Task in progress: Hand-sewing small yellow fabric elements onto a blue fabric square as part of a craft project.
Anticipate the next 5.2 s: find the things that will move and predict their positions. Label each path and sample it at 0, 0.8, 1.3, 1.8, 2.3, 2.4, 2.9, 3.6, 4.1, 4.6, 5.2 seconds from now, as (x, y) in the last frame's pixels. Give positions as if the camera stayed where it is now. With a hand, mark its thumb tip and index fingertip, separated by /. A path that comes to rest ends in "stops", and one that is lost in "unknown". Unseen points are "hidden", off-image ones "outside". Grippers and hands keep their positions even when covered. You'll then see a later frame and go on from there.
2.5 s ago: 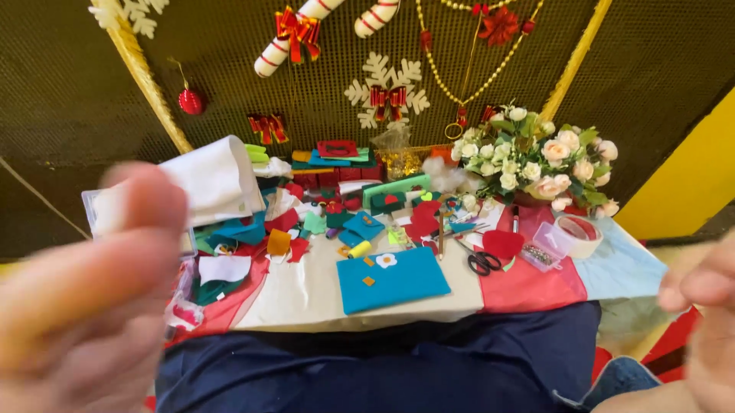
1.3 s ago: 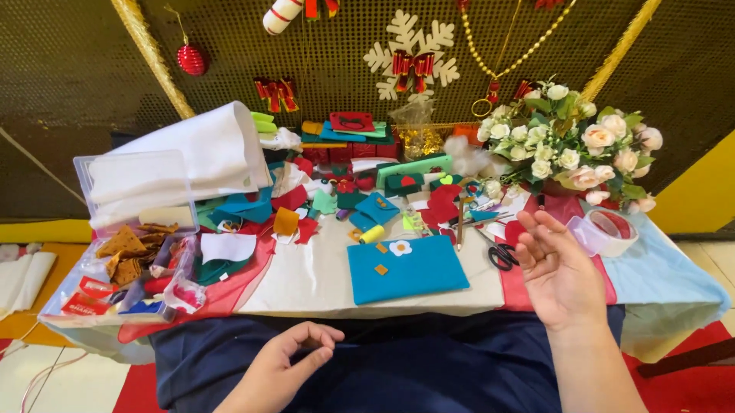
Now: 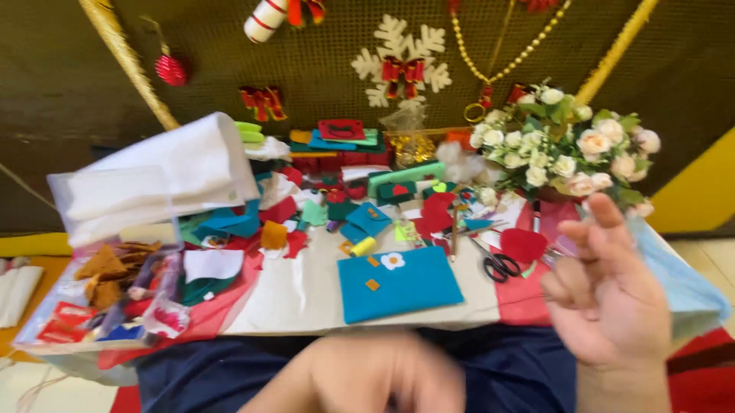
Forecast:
small yellow felt square: (372, 285) (372, 285) (386, 297) (409, 317) (452, 356) (459, 372) (446, 397) (455, 375) (464, 368) (462, 362) (441, 372)
left hand: (463, 394)/(458, 401) (398, 309)/(399, 343) (377, 283)/(371, 280) (386, 282)/(384, 283) (430, 341)/(450, 344) (441, 368)/(454, 358) (449, 403)/(429, 317) (438, 376)/(386, 333) (438, 379)/(399, 317) (456, 376)/(448, 365) (437, 377)/(425, 376)

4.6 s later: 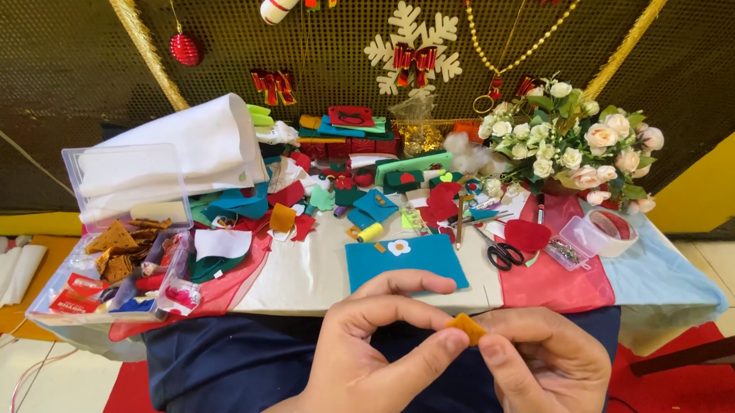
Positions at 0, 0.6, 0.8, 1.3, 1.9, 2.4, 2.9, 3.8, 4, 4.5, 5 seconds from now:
small yellow felt square: (466, 328) (448, 334) (451, 337) (459, 345) (459, 339) (459, 346) (456, 350) stops
left hand: (460, 338)/(453, 329) (442, 340)/(431, 339) (445, 343)/(434, 342) (452, 352)/(438, 351) (439, 341)/(437, 345) (440, 352)/(427, 361) (437, 354)/(422, 363) (443, 359)/(432, 363) (441, 358)/(425, 368) (441, 361)/(424, 369) (439, 360)/(438, 354)
right hand: (489, 337)/(482, 325) (469, 347)/(466, 337) (473, 344)/(470, 335) (474, 351)/(467, 337) (479, 345)/(473, 334) (473, 349)/(468, 339) (471, 349)/(464, 344) (469, 347)/(464, 345) stops

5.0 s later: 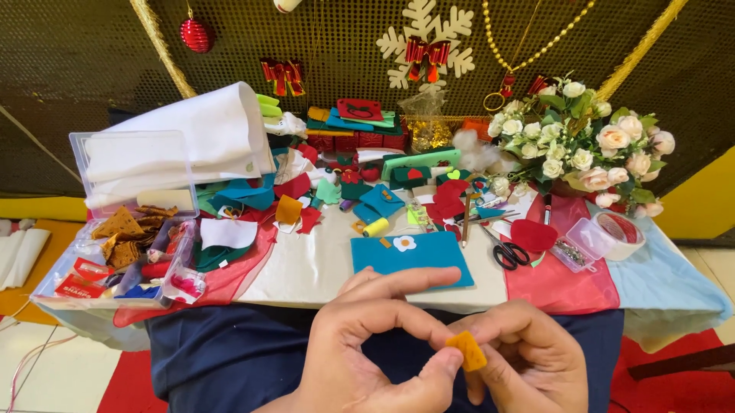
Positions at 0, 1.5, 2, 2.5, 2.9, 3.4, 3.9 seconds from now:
small yellow felt square: (467, 350) (402, 279) (393, 260) (404, 275) (452, 341) stops
left hand: (452, 355)/(451, 350) (394, 292)/(394, 293) (390, 275)/(383, 281) (397, 288)/(397, 292) (440, 353)/(423, 354) (442, 358)/(424, 359) (442, 357)/(424, 360)

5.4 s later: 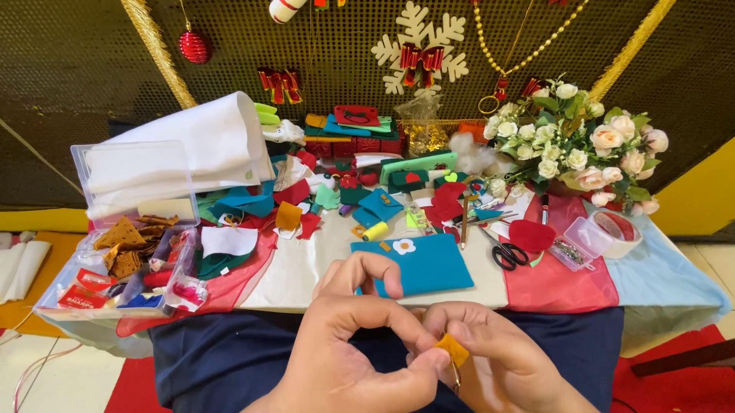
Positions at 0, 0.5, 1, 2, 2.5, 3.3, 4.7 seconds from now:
small yellow felt square: (452, 350) (446, 351) (441, 357) (426, 379) (430, 366) (443, 373) (444, 373)
left hand: (442, 357)/(431, 352) (437, 360)/(424, 354) (431, 360)/(417, 356) (421, 379)/(401, 370) (420, 368)/(401, 360) (433, 376)/(413, 368) (433, 374)/(415, 367)
right hand: (453, 323)/(433, 344) (446, 306)/(453, 325) (470, 249)/(461, 255) (462, 243)/(455, 252) (452, 272)/(442, 278) (451, 357)/(446, 352) (455, 363)/(446, 358)

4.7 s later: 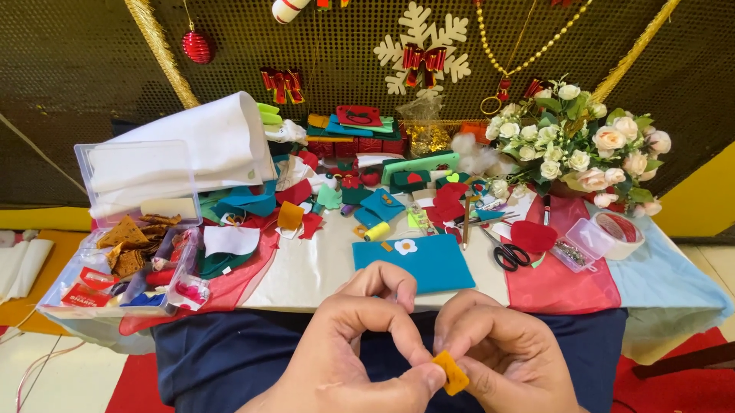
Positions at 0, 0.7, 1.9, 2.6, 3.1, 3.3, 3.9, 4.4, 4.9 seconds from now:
small yellow felt square: (450, 373) (449, 369) (448, 362) (434, 323) (431, 309) (464, 353) (466, 356) (454, 352) (459, 346)
left hand: (439, 374)/(421, 367) (438, 372)/(423, 366) (437, 365)/(424, 362) (425, 335)/(412, 335) (423, 312)/(411, 322) (448, 327)/(375, 370) (454, 386)/(461, 341) (441, 389)/(437, 330) (460, 371)/(444, 349)
right hand: (461, 363)/(451, 358) (454, 357)/(447, 355) (474, 351)/(455, 322) (734, 337)/(729, 361) (727, 268)/outside (523, 399)/(509, 330) (481, 359)/(486, 341) (486, 355)/(477, 347) (477, 351)/(469, 344)

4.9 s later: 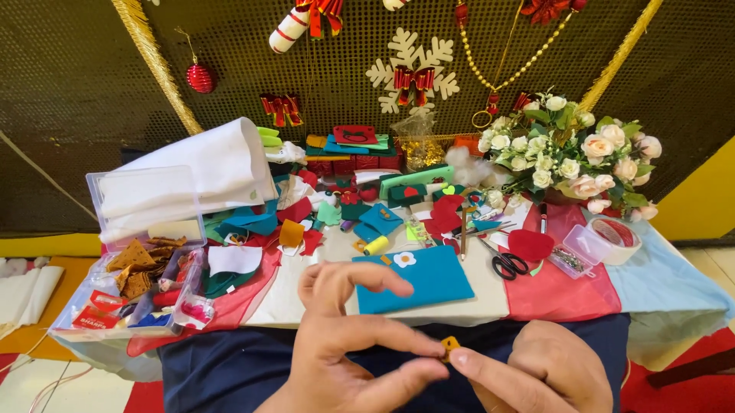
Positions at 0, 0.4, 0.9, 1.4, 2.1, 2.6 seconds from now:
small yellow felt square: (449, 348) (448, 343) (440, 339) (435, 336) (440, 326) (449, 317)
left hand: (449, 370)/(433, 349) (444, 354)/(432, 343) (418, 325)/(421, 327) (386, 304)/(397, 311) (377, 329)/(367, 291) (412, 322)/(410, 325)
right hand: (468, 353)/(459, 346) (466, 349)/(453, 344) (463, 341)/(454, 341) (455, 339)/(450, 334) (459, 333)/(459, 322) (462, 318)/(470, 329)

